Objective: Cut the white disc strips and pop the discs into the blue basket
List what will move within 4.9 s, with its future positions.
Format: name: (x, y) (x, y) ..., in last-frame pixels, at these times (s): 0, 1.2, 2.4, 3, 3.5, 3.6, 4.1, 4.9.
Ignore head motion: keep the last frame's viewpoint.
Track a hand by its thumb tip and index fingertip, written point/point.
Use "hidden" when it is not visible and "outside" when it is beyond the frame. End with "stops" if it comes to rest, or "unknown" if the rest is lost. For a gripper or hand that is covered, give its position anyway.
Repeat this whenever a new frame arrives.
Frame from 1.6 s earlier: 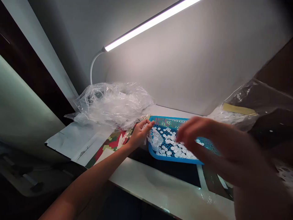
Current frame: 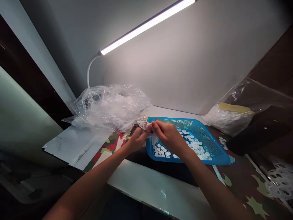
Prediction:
white perforated disc strip: (148, 129) (158, 123) (153, 135) (150, 137) (151, 132) (152, 132) (148, 135) (151, 132)
left hand: (153, 127)/(151, 133) (151, 126)/(150, 128) (155, 128)/(156, 130) (154, 131)/(155, 133) (149, 127)/(146, 132) (148, 126)/(145, 132) (149, 125)/(147, 132) (156, 130)/(155, 131)
right hand: (153, 124)/(157, 134) (173, 121)/(172, 121) (160, 123)/(164, 126) (157, 131)/(162, 137) (165, 123)/(170, 130) (174, 115)/(178, 123) (169, 131)/(176, 135) (161, 125)/(163, 132)

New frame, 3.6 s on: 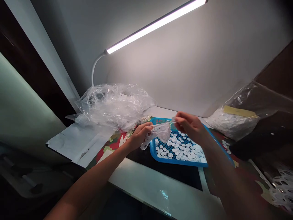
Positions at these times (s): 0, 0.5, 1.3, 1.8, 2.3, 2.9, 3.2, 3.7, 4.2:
white perforated disc strip: (157, 133) (152, 136) (155, 133) (152, 135) (150, 134) (149, 134) (149, 134) (148, 133) (151, 138)
left hand: (152, 127)/(149, 132) (153, 126)/(151, 132) (160, 131)/(159, 132) (159, 130)/(161, 126) (158, 128)/(158, 121) (156, 126)/(153, 118) (157, 126)/(153, 117) (151, 123)/(150, 120) (154, 130)/(156, 128)
right hand: (180, 116)/(184, 125) (173, 132)/(181, 136) (166, 126)/(168, 133) (163, 131)/(167, 135) (162, 128)/(163, 131) (158, 128)/(159, 130) (160, 128)/(160, 129) (188, 112)/(190, 113) (160, 130)/(158, 128)

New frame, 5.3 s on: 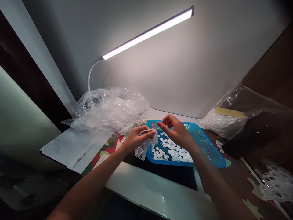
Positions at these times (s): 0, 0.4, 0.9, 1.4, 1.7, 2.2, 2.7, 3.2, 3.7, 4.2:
white perforated disc strip: (146, 143) (146, 143) (145, 134) (144, 140) (142, 143) (137, 145) (139, 149) (140, 151) (136, 146) (137, 149)
left hand: (154, 133)/(153, 136) (153, 132)/(154, 134) (150, 128)/(150, 131) (151, 128)/(149, 131) (152, 129)/(151, 132) (144, 125)/(143, 132) (148, 126)/(144, 132) (151, 130)/(145, 132) (143, 127)/(140, 131) (148, 127)/(145, 130)
right hand: (158, 126)/(161, 127) (154, 132)/(159, 136) (165, 119)/(167, 123) (158, 129)/(163, 129) (152, 132)/(159, 138) (154, 132)/(160, 140) (154, 128)/(160, 134) (150, 132)/(156, 140) (154, 137)/(162, 143) (154, 129)/(161, 136)

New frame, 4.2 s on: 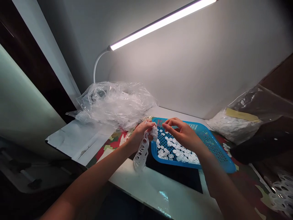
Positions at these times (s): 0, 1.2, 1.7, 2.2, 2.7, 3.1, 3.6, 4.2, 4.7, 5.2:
white perforated disc strip: (144, 147) (139, 142) (142, 143) (142, 144) (144, 147) (143, 145) (138, 141) (146, 146) (145, 144) (142, 143)
left hand: (156, 125)/(152, 127) (144, 123)/(145, 123) (146, 125)/(143, 126) (147, 126)/(145, 126) (154, 130)/(149, 131) (151, 129)/(147, 130) (144, 121)/(144, 121) (153, 135)/(150, 131) (148, 132)/(147, 128) (144, 129)/(143, 127)
right hand: (163, 127)/(169, 134) (161, 149)/(167, 157) (164, 144)/(161, 149) (168, 143)/(171, 145) (155, 133)/(164, 144) (159, 137)/(158, 145) (162, 146)/(168, 159) (155, 135)/(163, 142) (159, 140)/(166, 145) (165, 145)/(173, 150)

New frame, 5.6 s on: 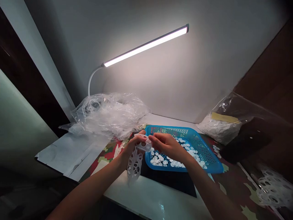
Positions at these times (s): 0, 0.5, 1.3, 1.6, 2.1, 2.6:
left hand: (145, 139)/(139, 140) (141, 141)/(136, 140) (141, 139)/(136, 138) (139, 135)/(134, 135) (143, 142)/(136, 139) (143, 144)/(137, 141)
right hand: (150, 138)/(156, 148) (148, 145)/(151, 151) (168, 153)/(171, 157) (182, 134)/(187, 141) (146, 145)/(155, 151) (156, 147)/(162, 153)

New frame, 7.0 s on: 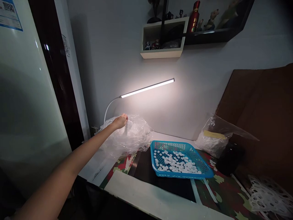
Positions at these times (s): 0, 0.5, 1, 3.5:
white disc strip: (127, 123) (131, 109) (132, 127) (166, 179)
blue plastic basket: (179, 160) (179, 160) (175, 142) (176, 141)
left hand: (130, 122)/(129, 119) (126, 95)/(126, 95) (130, 109)/(130, 110) (167, 200)/(164, 201)

